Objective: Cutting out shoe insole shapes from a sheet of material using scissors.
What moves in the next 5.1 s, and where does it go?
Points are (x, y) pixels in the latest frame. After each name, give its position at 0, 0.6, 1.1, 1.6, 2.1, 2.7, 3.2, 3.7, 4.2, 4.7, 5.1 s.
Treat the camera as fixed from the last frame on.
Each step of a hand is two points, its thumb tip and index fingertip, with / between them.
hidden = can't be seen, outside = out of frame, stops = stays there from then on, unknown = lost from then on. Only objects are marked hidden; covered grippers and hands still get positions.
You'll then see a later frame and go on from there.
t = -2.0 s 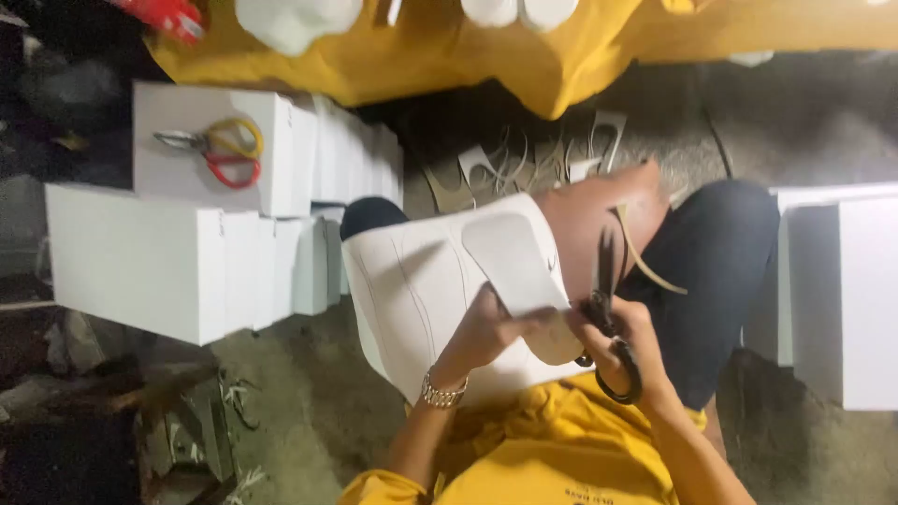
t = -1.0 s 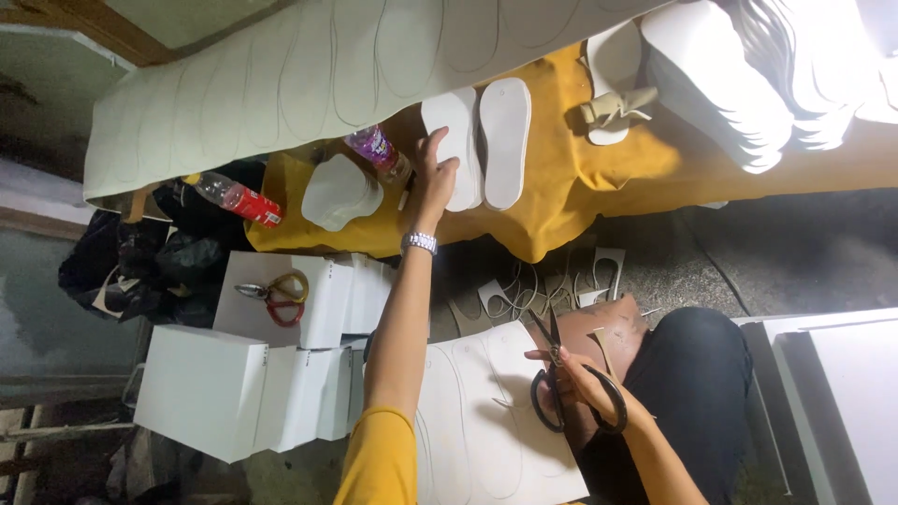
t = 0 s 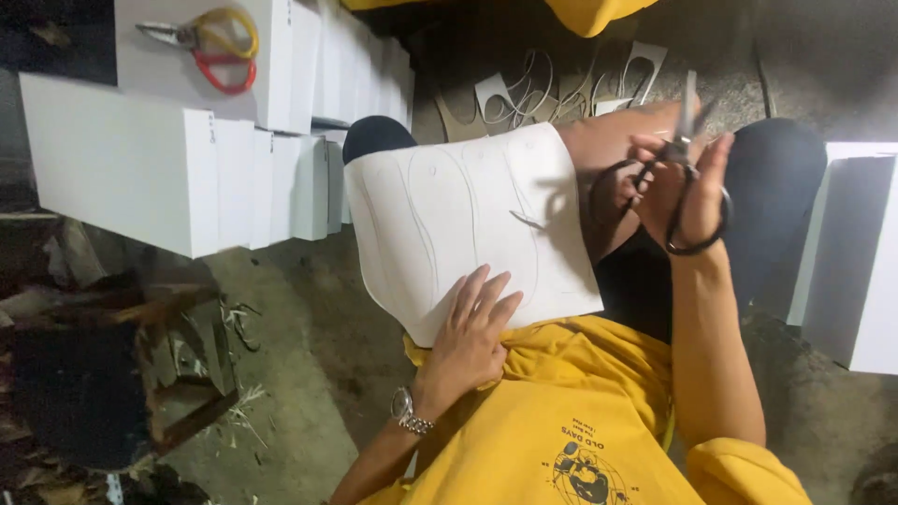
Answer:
black-handled scissors: (679, 151) (692, 246) (689, 233) (690, 235) (694, 240) (648, 248) (663, 242) (670, 292) (681, 358) (668, 356) (659, 349)
large white sheet with insole outlines: (474, 231) (454, 231) (457, 225) (459, 235) (459, 235) (448, 216) (442, 218) (455, 199) (527, 209) (550, 209) (543, 209)
long curved scrap strip: (657, 181) (657, 181) (657, 181) (657, 181) (615, 100) hidden hidden hidden hidden hidden hidden
small pointed white scrap: (525, 219) (525, 219) (570, 191) (609, 48) hidden hidden hidden hidden hidden hidden hidden
left hand: (498, 343)/(522, 297) (546, 245)/(546, 210) (548, 212)/(552, 180) (646, 130)/(651, 95) (589, 107)/(614, 44) (450, 329)/(485, 284) (473, 325)/(473, 273) (505, 264)/(528, 235) (604, 291)/(644, 276) (620, 310)/(648, 299) (625, 311)/(648, 299)
right hand: (731, 142)/(634, 133) (747, 244)/(656, 235) (732, 231)/(648, 217) (733, 234)/(652, 221) (733, 236)/(653, 229) (691, 243)/(606, 235) (708, 237)/(622, 230) (675, 296)/(630, 295) (656, 362)/(671, 398) (643, 352)/(651, 392) (631, 340)/(643, 382)

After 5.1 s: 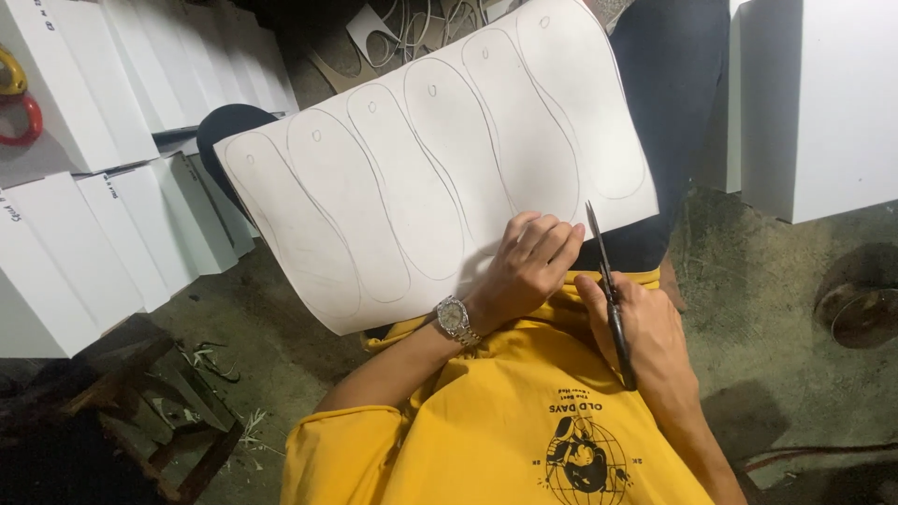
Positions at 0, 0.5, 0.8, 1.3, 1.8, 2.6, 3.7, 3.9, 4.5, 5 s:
black-handled scissors: (608, 278) (616, 283) (615, 280) (618, 271) (624, 265) (629, 253) (683, 245) (693, 254) (721, 232) (726, 237)
large white sheet with insole outlines: (438, 171) (457, 170) (458, 172) (468, 172) (481, 171) (492, 171) (560, 168) (592, 165) (645, 160) (657, 169)
left hand: (565, 248)/(584, 229) (586, 254)/(585, 250) (588, 257)/(587, 252) (593, 265)/(593, 259) (591, 281)/(578, 288) (600, 280)/(595, 284) (649, 317)/(655, 282) (682, 88)/(647, 6) (700, 103)/(690, 94) (717, 123)/(701, 109)
right hand: (577, 279)/(601, 315) (611, 285)/(612, 329) (604, 284)/(607, 324) (601, 274)/(606, 319) (600, 256)/(608, 304) (603, 240)/(613, 293) (656, 245)/(677, 296) (668, 254)/(679, 290) (692, 237)/(702, 258) (695, 243)/(721, 267)

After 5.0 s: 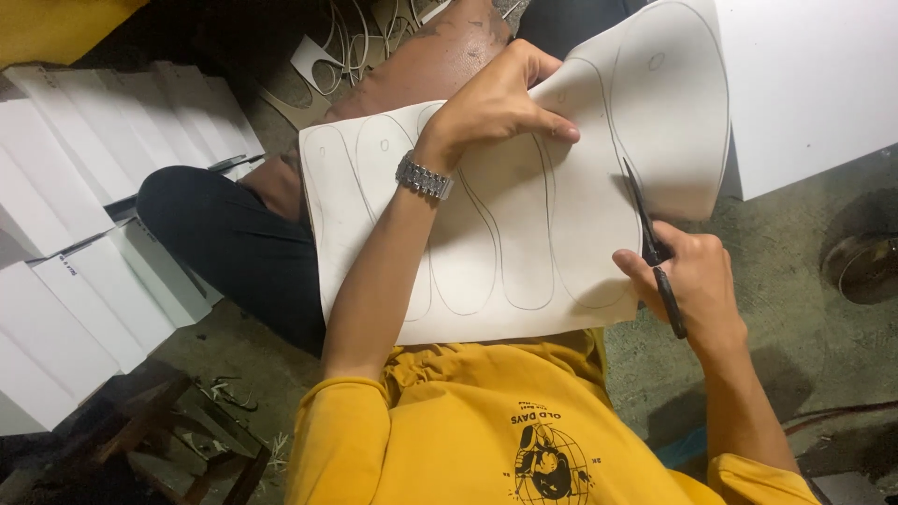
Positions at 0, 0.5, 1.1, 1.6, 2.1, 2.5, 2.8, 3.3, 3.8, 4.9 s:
black-handled scissors: (648, 238) (648, 245) (647, 245) (647, 238) (643, 236) (638, 236) (640, 229) (639, 222) (610, 161) (780, 221)
large white sheet with insole outlines: (512, 208) (507, 220) (506, 224) (505, 223) (504, 223) (503, 223) (499, 229) (494, 238) (467, 242) (436, 218)
white piece with one insole outline: hidden hidden hidden hidden hidden hidden hidden hidden (644, 72) (496, 213)
left hand: (587, 142)/(576, 126) (585, 162)/(575, 145) (587, 167)/(580, 148) (587, 170)/(579, 149) (583, 173)/(586, 150) (583, 173)/(578, 153) (590, 184)/(591, 164) (589, 194)/(593, 174) (573, 165)/(553, 150) (480, 214)/(479, 138)
right hand: (615, 251)/(653, 267) (610, 256)/(638, 262) (607, 257)/(640, 273) (605, 243)/(647, 265) (601, 244)/(642, 261) (597, 241)/(637, 266) (600, 237)/(640, 260) (594, 231)/(654, 249) (566, 169)/(636, 196) (690, 251)/(666, 209)

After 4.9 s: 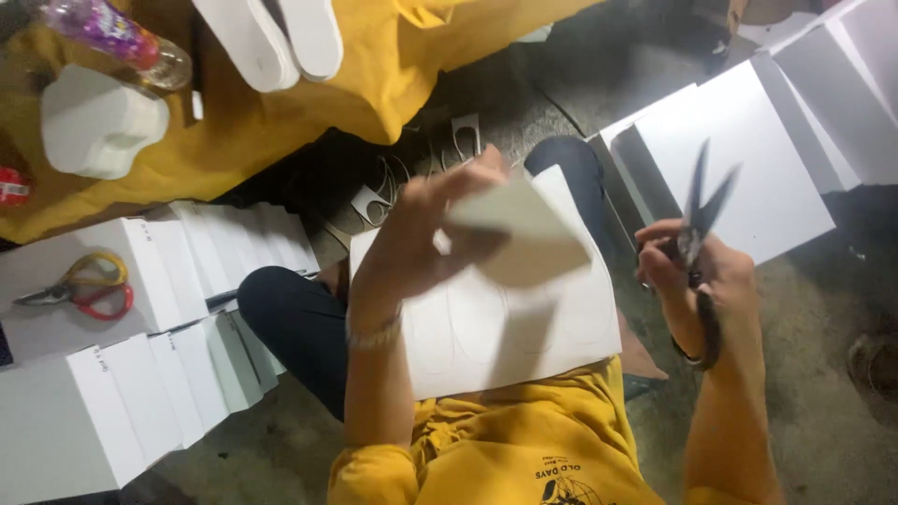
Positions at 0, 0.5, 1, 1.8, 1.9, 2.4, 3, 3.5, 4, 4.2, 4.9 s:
black-handled scissors: (693, 245) (465, 299) (464, 333) (468, 365) (464, 367) (468, 357) (469, 356) (470, 352) (470, 350) (466, 349) (477, 350)
white piece with one insole outline: (519, 231) (383, 311) (361, 344) (380, 342) (379, 341) (378, 340) (371, 349) (376, 354) (387, 360) (387, 362) (402, 364)
left hand: (511, 227)/(508, 192) (394, 329)/(376, 284) (362, 352)/(332, 322) (392, 350)/(349, 338) (394, 353)/(343, 342) (394, 349)/(344, 332) (376, 356)/(360, 314) (383, 366)/(372, 325) (381, 361)/(385, 325) (379, 365)/(386, 327) (398, 367)/(406, 343)
right hand: (642, 265)/(630, 252) (430, 322)/(437, 322) (446, 357)/(450, 350) (430, 406)/(464, 367) (426, 406)/(465, 369) (436, 398)/(479, 365) (436, 396)/(484, 369) (439, 401)/(487, 366) (442, 407)/(483, 358) (442, 403)/(484, 366) (454, 401)/(492, 366)

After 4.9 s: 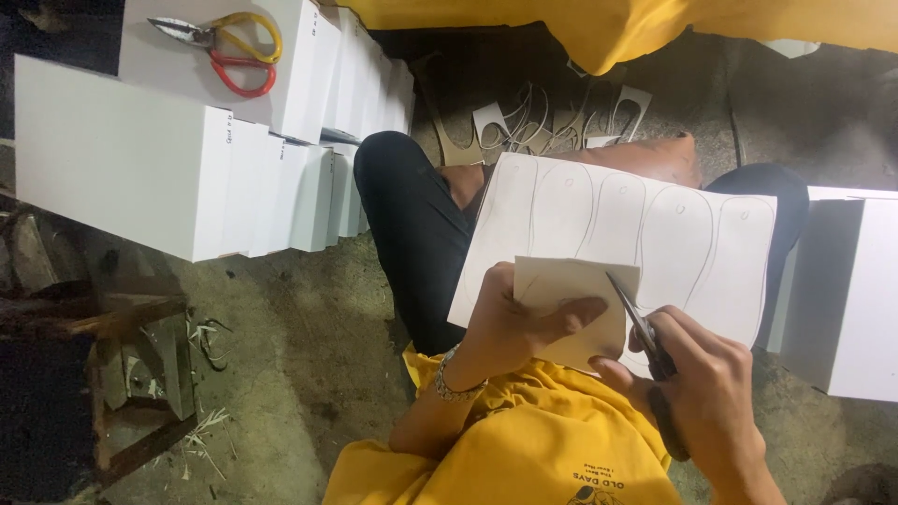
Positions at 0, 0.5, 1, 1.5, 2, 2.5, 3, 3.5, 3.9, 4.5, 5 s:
black-handled scissors: (644, 334) (647, 335) (653, 333) (655, 333) (661, 338) (701, 311) (658, 323) (654, 337) (660, 343) stops
white piece with one insole outline: (575, 307) (572, 313) (571, 319) (567, 324) (566, 331) (553, 316) (542, 283) (519, 295) (509, 296) (501, 281) (498, 278)
left hand: (595, 311)/(583, 288) (595, 315)/(590, 288) (592, 325)/(595, 296) (596, 331)/(613, 288) (580, 345)/(580, 310) (485, 268)/(513, 294) (588, 323)/(610, 320) (608, 342)/(612, 307) (603, 311)/(595, 332) (588, 330)/(595, 316) (560, 302)/(599, 319)
right hand: (593, 367)/(646, 356) (599, 367)/(652, 352) (609, 372)/(658, 349) (609, 385)/(681, 363) (622, 386)/(677, 345) (641, 344)/(703, 337) (596, 349)/(645, 339) (596, 375)/(640, 343) (603, 381)/(654, 352) (599, 380)/(653, 350) (600, 371)/(656, 359)

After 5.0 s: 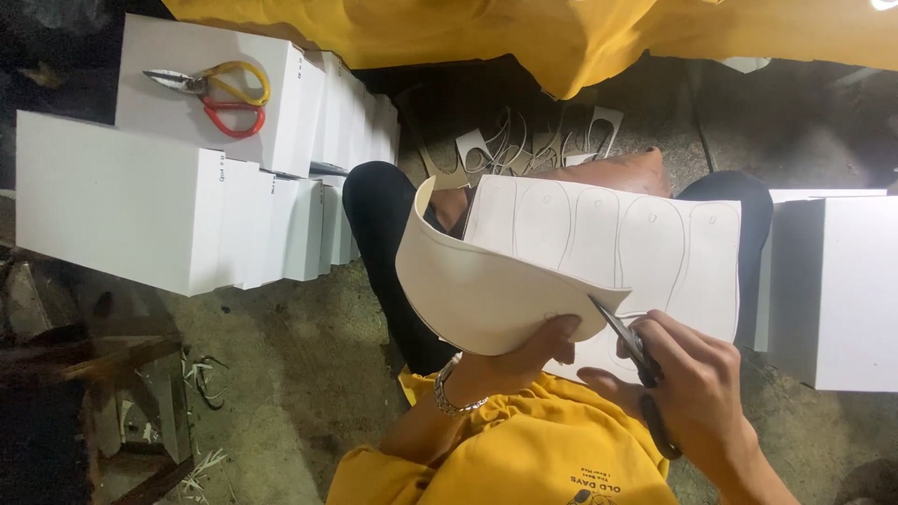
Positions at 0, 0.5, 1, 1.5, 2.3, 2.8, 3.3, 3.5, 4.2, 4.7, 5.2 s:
black-handled scissors: (633, 346) (636, 336) (629, 333) (631, 328) (620, 329) (630, 335) (630, 339) (620, 338) stops
white piece with one insole outline: (484, 293) (485, 276) (476, 271) (484, 266) (473, 254) (487, 252) (505, 247) (472, 228) (486, 232) (498, 240) (509, 238)
left hand: (545, 313)/(582, 326) (568, 331)/(549, 311) (562, 320)/(527, 273) (567, 323)/(550, 279) (544, 313)/(477, 258) (555, 315)/(505, 252) (550, 318)/(513, 262) (534, 295)/(501, 282) (545, 297)/(526, 279) (550, 299)/(530, 275) (559, 304)/(533, 269)

